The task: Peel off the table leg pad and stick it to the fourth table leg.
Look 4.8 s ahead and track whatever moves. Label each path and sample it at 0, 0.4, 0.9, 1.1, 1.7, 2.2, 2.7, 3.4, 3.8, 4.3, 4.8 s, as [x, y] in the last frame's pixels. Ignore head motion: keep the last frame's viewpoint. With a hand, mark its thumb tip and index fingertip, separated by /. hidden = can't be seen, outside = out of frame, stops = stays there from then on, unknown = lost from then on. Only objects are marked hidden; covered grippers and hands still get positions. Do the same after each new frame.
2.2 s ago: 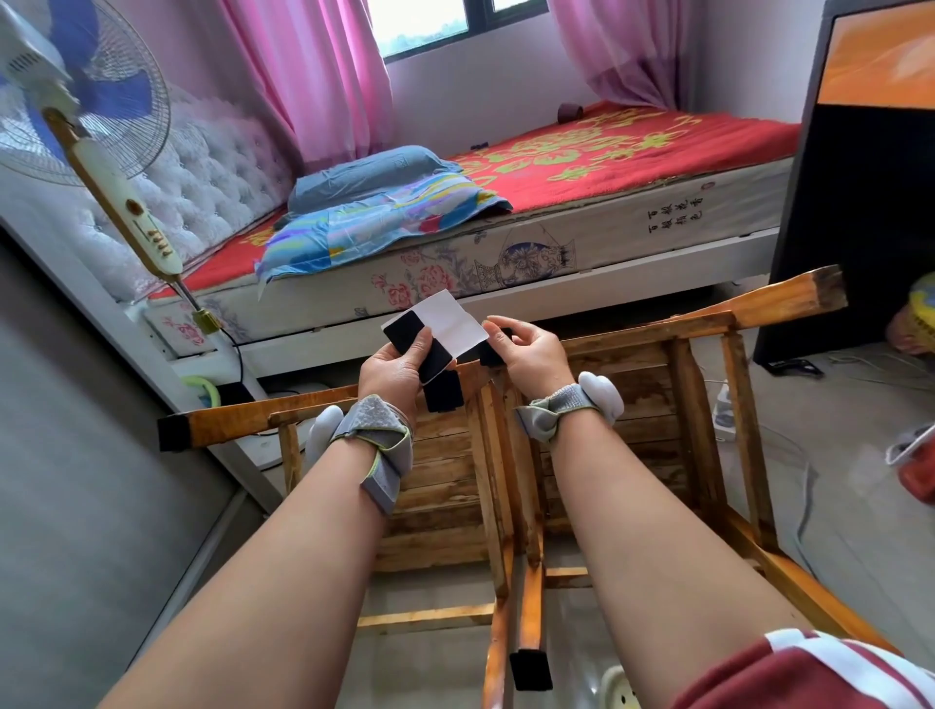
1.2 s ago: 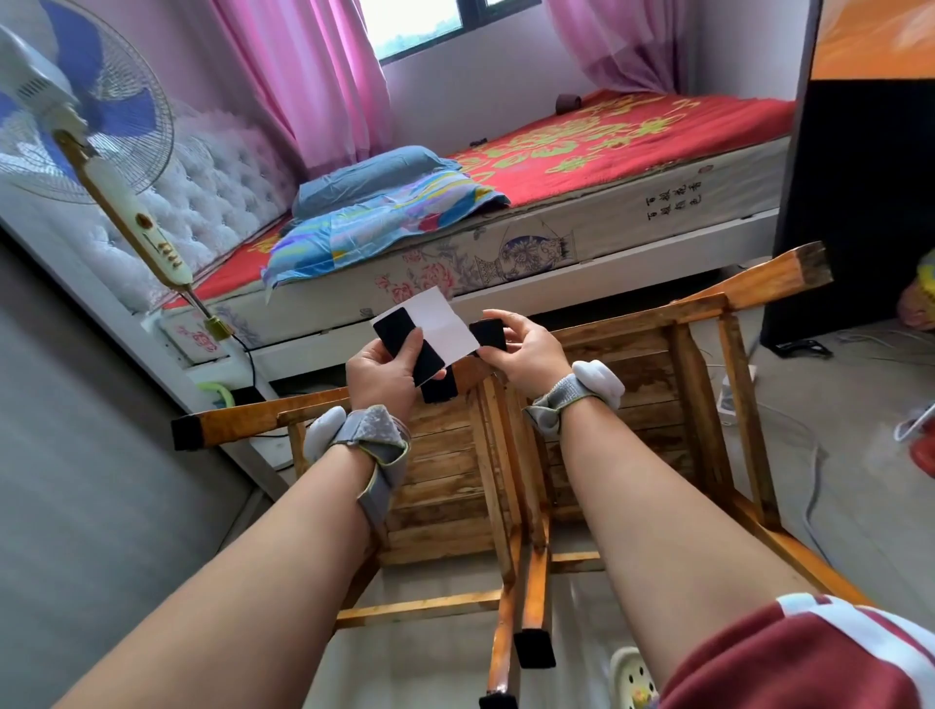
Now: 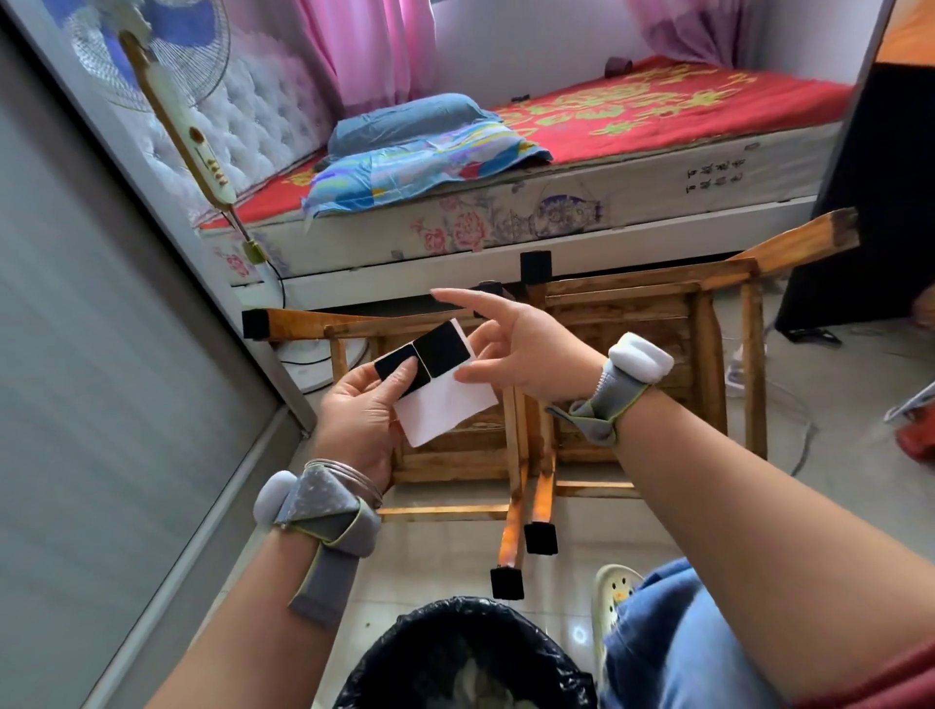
white backing sheet: [435, 384] [432, 384] [442, 384] [467, 380] [789, 448] [800, 514] [796, 514] [800, 515] [796, 517] [796, 517] [789, 509]
black square leg pad: [443, 349] [443, 350] [457, 308] [524, 271] [885, 509] [867, 592] [839, 563] stops
black square leg pad: [402, 370] [399, 361] [408, 365] [434, 360] [756, 416] [785, 474] [782, 475] [785, 475] [783, 477] [783, 477] [772, 467]
left hand: [412, 362]/[409, 359] [417, 362]/[408, 369] [427, 367]/[422, 366] [454, 362]/[449, 360] [783, 430]/[783, 437] [806, 496]/[798, 494] [802, 495]/[796, 491] [804, 496]/[799, 491] [805, 495]/[795, 490] [806, 499]/[796, 494] [792, 498]/[786, 483]
right hand: [455, 371]/[435, 290] [449, 358]/[433, 316] [477, 300]/[468, 309] [542, 267]/[532, 272] [884, 510]/[880, 498] [868, 581]/[874, 581] [844, 561]/[851, 563] [841, 554]/[850, 568] [822, 548]/[830, 533] [828, 572]/[828, 538] [826, 569]/[830, 558]

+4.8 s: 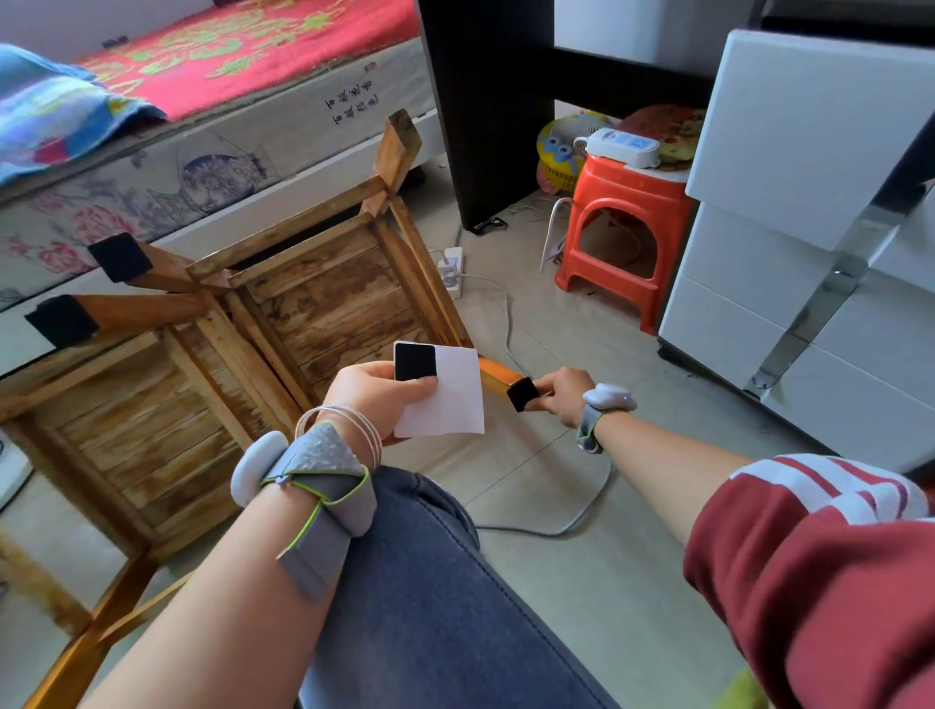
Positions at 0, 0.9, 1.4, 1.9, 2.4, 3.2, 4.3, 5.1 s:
white backing sheet: [438, 389] [419, 397] [395, 386] [334, 347] [367, 317] [371, 314] [377, 311] [366, 307]
black square leg pad: [415, 363] [403, 361] [391, 331] [401, 226] [408, 145] [400, 133] stops
left hand: [438, 379]/[429, 370] [416, 380]/[395, 363] [390, 364]/[372, 358] [305, 334]/[319, 340] [343, 304]/[367, 327] [354, 298]/[374, 323] [362, 296]/[383, 321] [354, 293]/[373, 320]
right hand: [516, 407]/[519, 396] [421, 346]/[399, 331] [417, 334]/[406, 336] [428, 224]/[419, 203] [415, 128]/[425, 139] [402, 115]/[412, 130] [404, 113]/[420, 122] [393, 107]/[409, 129]

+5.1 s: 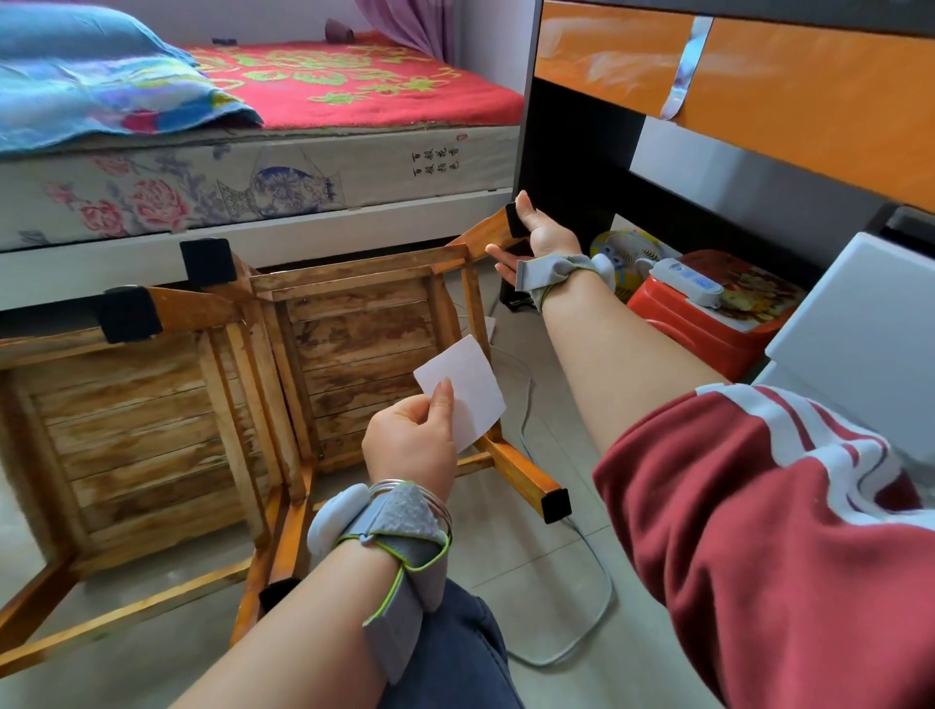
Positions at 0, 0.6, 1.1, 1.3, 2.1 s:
white backing sheet: [460, 392] [451, 396] [447, 384] [402, 379] outside
left hand: [449, 372]/[466, 409] [440, 374]/[457, 407] [429, 365]/[448, 399] [372, 370]/[397, 392] outside
right hand: [518, 195]/[517, 215] [519, 224]/[521, 225] [513, 234]/[514, 227] [494, 271]/[494, 293] [78, 706]/outside

